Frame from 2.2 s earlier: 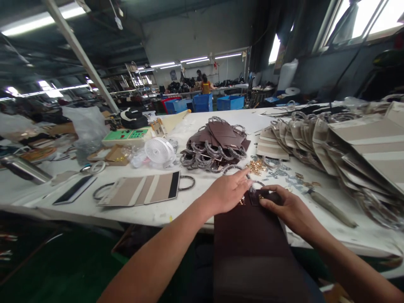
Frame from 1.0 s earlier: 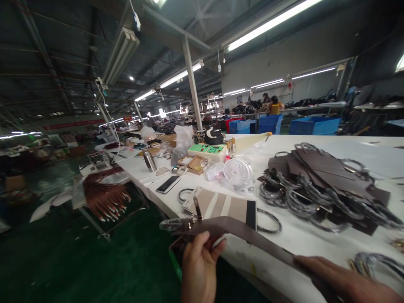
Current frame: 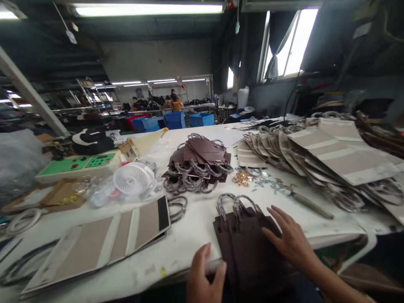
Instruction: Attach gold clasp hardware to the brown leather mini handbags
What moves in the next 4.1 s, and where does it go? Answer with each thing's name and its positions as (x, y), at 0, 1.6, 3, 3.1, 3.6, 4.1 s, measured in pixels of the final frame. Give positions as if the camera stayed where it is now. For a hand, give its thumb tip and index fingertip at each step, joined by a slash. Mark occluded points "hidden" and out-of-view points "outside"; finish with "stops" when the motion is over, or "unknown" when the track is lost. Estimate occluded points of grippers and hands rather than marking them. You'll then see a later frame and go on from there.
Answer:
brown handbag panel with wrapped handles: (251, 252) (258, 236) (251, 242) stops
left hand: (214, 260)/(205, 244) (234, 214)/(228, 206) (221, 217)/(223, 219) stops

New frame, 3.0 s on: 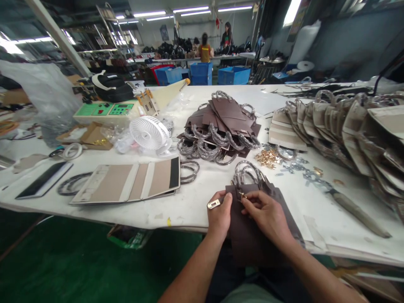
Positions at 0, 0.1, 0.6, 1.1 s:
right hand: (243, 198)/(246, 199) (239, 198)/(243, 200) (238, 201)/(242, 203) (236, 200)/(235, 199)

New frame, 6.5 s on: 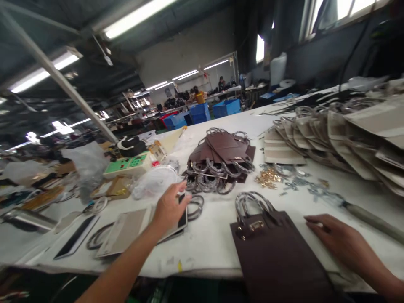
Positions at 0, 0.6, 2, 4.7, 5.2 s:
brown handbag panel with wrapped handles: (275, 259) (280, 273) (290, 271) hidden (285, 258)
small gold clasp piece: (242, 237) hidden (255, 243) hidden hidden
left hand: (188, 197)/(185, 183) (252, 233)/(237, 213) (247, 208)/(261, 217) unknown
right hand: (310, 223)/(311, 226) (275, 217)/(275, 217) (304, 231)/(302, 236) unknown

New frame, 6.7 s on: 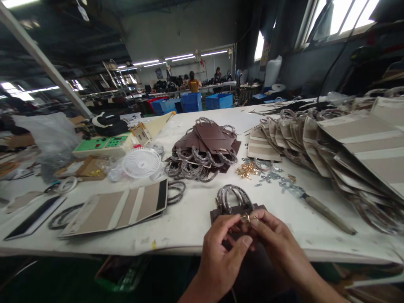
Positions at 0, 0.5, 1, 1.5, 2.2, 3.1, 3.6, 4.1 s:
brown handbag panel with wrapped handles: (249, 252) (249, 252) (249, 252) (249, 252) (249, 252) (249, 252) (255, 247) (257, 237)
small gold clasp piece: (246, 219) (241, 236) (238, 235) (242, 246) (251, 248) (238, 234) (257, 209) (256, 206)
left hand: (242, 236)/(239, 219) (239, 242)/(244, 234) (240, 240)/(239, 232) (247, 254)/(242, 243) (255, 254)/(252, 246) (235, 249)/(219, 224) (236, 218)/(236, 213) (232, 207)/(246, 207)
right hand: (252, 219)/(250, 225) (250, 241)/(247, 239) (245, 240)/(245, 245) (248, 250)/(251, 257) (257, 244)/(259, 255) (242, 235)/(239, 235) (259, 211)/(256, 207) (259, 208)/(253, 204)

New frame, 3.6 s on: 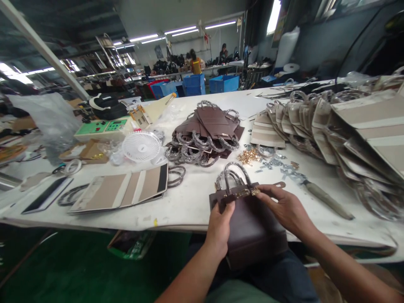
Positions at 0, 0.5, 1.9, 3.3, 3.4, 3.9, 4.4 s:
brown handbag panel with wrapped handles: (249, 227) (252, 218) (247, 215) (253, 213) (253, 213) (253, 210) (251, 216)
small gold clasp piece: (254, 193) (254, 190) (244, 187) (250, 189) (250, 189) (249, 189) (250, 193)
left hand: (233, 201)/(233, 196) (230, 190)/(243, 191) (230, 189)/(243, 191) (230, 188)/(244, 193) (230, 189)/(243, 194) stops
right hand: (256, 195)/(254, 191) (257, 192)/(251, 188) (251, 191)/(243, 188) (254, 190)/(247, 192) (254, 190)/(248, 192) (252, 191)/(248, 193) (251, 195)/(248, 196)

